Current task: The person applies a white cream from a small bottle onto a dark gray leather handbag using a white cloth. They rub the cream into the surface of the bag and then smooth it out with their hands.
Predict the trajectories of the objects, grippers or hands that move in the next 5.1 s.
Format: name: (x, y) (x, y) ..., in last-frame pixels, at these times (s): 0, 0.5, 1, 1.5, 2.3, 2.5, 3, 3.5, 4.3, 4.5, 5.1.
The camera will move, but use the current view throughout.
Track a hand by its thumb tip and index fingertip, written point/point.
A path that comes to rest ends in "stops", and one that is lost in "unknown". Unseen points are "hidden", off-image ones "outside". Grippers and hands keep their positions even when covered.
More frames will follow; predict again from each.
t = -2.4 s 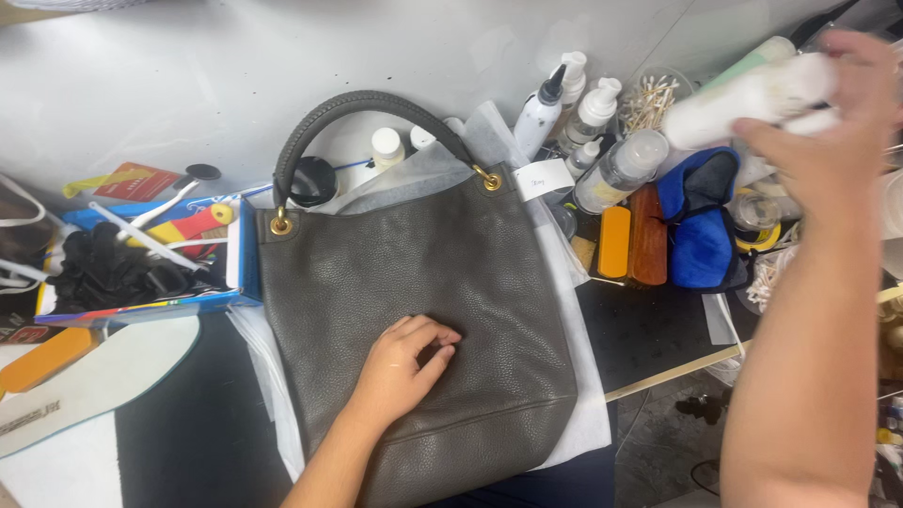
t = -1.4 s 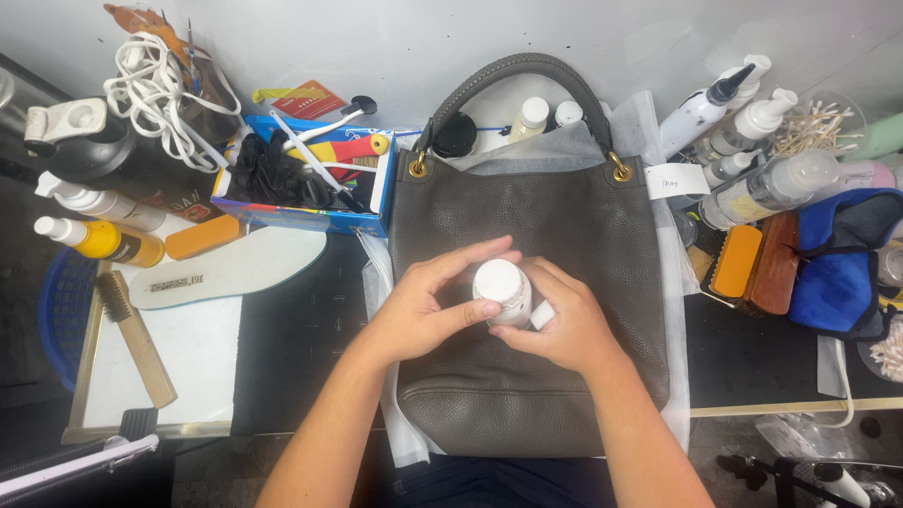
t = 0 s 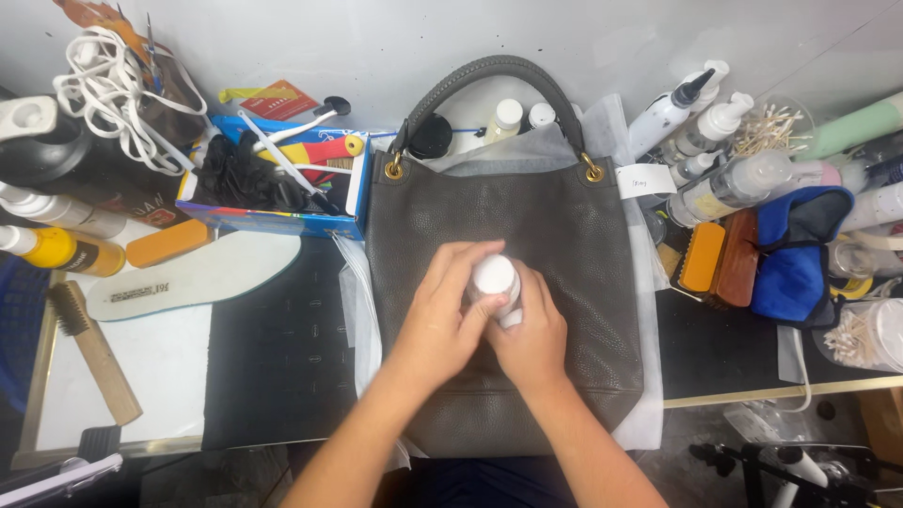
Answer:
white cream bottle: (499, 289) (498, 294) (490, 299) (489, 299) (489, 310) (486, 309) (488, 304) (548, 256) (534, 246) (533, 241) (521, 238)
white bottle cap: (492, 274) (482, 271) (481, 276) (481, 279) (476, 293) (471, 288) (470, 279) (486, 281) (477, 288) (476, 291) (472, 294)
small white cloth pad: (511, 319) (513, 319) (510, 321) (508, 322) (514, 316) (512, 320) (512, 324) (582, 285) (572, 271) (570, 267) (550, 263)
left hand: (500, 299)/(497, 248) (499, 291)/(506, 256) (464, 305)/(504, 265) (485, 313)/(498, 259) (471, 318)/(504, 272) (489, 314)/(485, 264) (486, 296)/(473, 259) (495, 310)/(468, 249) (494, 305)/(465, 272) (496, 307)/(464, 272) (500, 309)/(464, 266)
right hand: (476, 307)/(507, 261) (478, 317)/(500, 259) (464, 323)/(493, 268) (468, 324)/(489, 265) (468, 338)/(484, 274) (462, 340)/(484, 281) (462, 341)/(483, 275) (538, 280)/(564, 220) (549, 265)/(526, 227) (546, 255)/(521, 228) (524, 253)/(499, 230)

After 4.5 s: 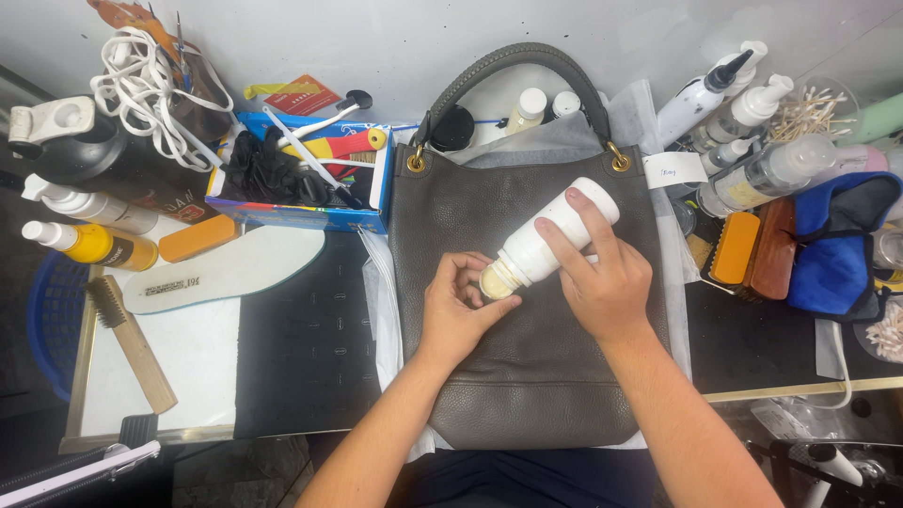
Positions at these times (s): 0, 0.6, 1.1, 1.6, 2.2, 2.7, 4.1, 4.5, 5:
white cream bottle: (555, 233) (542, 230) (538, 227) (545, 232) (539, 244) (752, 281) (749, 316) stops
white bottle cap: (495, 284) (492, 287) (491, 286) (489, 280) (489, 277) (518, 267) (323, 269) stops
small white cloth pad: (593, 260) (572, 255) (568, 251) (566, 263) (567, 272) (757, 324) (530, 303) (357, 257) (328, 248)
left hand: (516, 300)/(483, 265) (520, 302)/(483, 258) (518, 300)/(482, 264) (515, 298)/(480, 263) (516, 295)/(480, 259) (539, 292)/(515, 249) (341, 285)/(303, 252) (335, 282)/(296, 253) (335, 280)/(296, 253)
right hand: (568, 247)/(541, 219) (544, 245)/(519, 222) (542, 242)/(515, 220) (557, 249)/(540, 212) (524, 270)/(552, 214) (708, 294)/(763, 268) (547, 314)/(542, 276) (373, 264)/(351, 240) (344, 259)/(330, 238)

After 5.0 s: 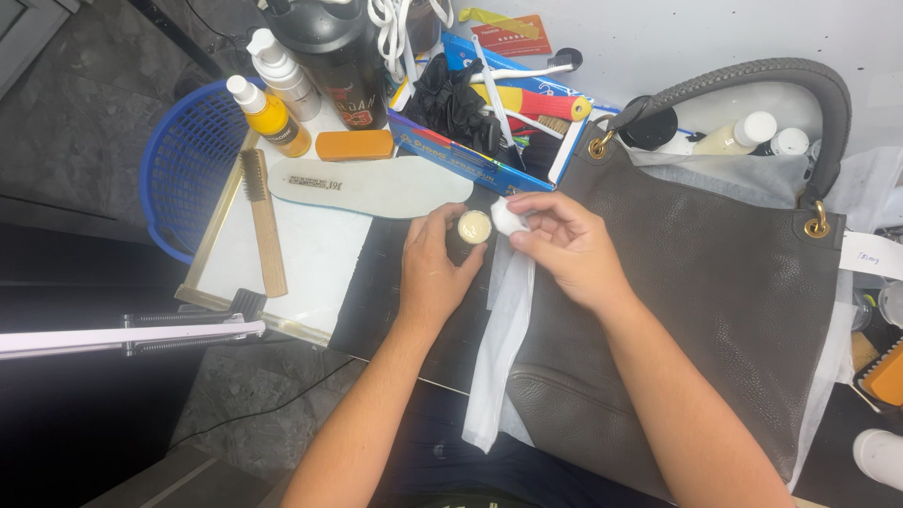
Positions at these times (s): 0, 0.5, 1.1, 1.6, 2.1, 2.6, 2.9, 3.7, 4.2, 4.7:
small white cloth pad: (506, 217) (479, 216) (481, 217) (493, 211) (479, 221) (488, 215) (522, 218) (647, 204) (667, 229) (654, 228)
left hand: (482, 248)/(460, 206) (481, 247)/(459, 207) (482, 247)/(458, 207) (483, 249)/(456, 206) (483, 251)/(455, 207) (483, 251)/(455, 206) (483, 251)/(458, 206) (477, 258)/(451, 208) (586, 324)/(596, 282) (586, 329)/(602, 292)
right hand: (519, 236)/(513, 209) (487, 241)/(474, 223) (489, 237)/(486, 216) (505, 226)/(501, 206) (491, 249)/(481, 228) (500, 228)/(499, 208) (546, 229)/(537, 209) (642, 220)/(650, 200) (664, 244)/(667, 221) (648, 242)/(653, 218)

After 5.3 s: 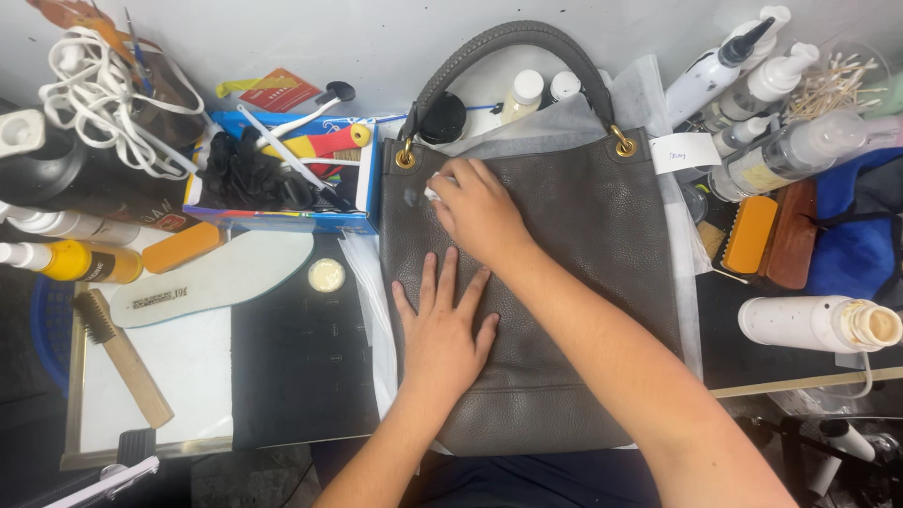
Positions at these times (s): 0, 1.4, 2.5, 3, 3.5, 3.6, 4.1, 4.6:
small white cloth pad: (432, 190) (417, 175) (438, 197) (487, 206) (429, 169) (438, 173) (407, 193) (392, 198)
right hand: (439, 202)/(435, 186) (414, 185)/(416, 165) (441, 206)/(438, 191) (484, 213)/(482, 196) (424, 172)/(426, 160) (433, 181)/(436, 162) (410, 199)/(403, 183) (397, 217)/(391, 196)

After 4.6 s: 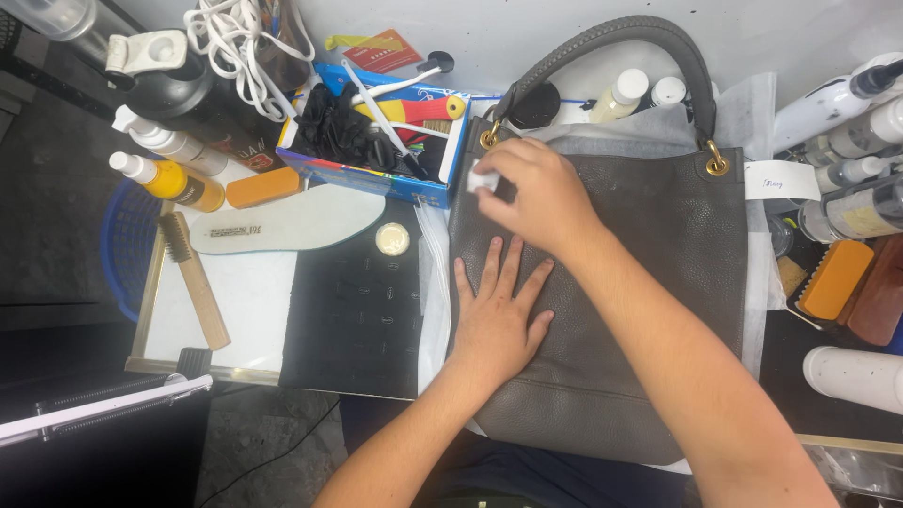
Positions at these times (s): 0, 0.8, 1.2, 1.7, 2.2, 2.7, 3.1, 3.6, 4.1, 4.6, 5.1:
small white cloth pad: (481, 178) (382, 233) (381, 228) (445, 211) (654, 177) (645, 179) (663, 191) (641, 177) (623, 168) (586, 165) (675, 210)
right hand: (481, 197)/(481, 175) (402, 252)/(384, 237) (398, 242)/(382, 231) (464, 221)/(455, 198) (654, 191)/(662, 169) (642, 197)/(645, 174) (658, 206)/(658, 183) (634, 190)/(638, 165) (616, 188)/(619, 160) (589, 184)/(586, 160) (669, 229)/(670, 204)

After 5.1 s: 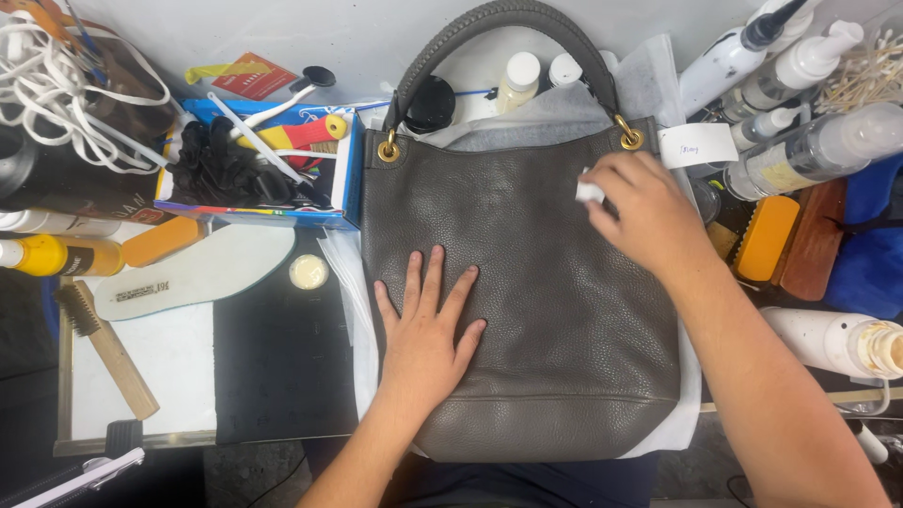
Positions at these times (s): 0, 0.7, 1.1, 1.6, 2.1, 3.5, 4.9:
small white cloth pad: (588, 190) (522, 309) (342, 275) (311, 264) (313, 267) (618, 157) (670, 164)
left hand: (482, 324)/(471, 269) (509, 329)/(519, 278) (347, 296)/(328, 264) (308, 280)/(306, 259) (311, 280)/(310, 261) (617, 173)/(610, 140) (657, 178)/(660, 158)
right hand: (586, 211)/(581, 185) (557, 291)/(538, 285) (511, 303)/(500, 296) unknown

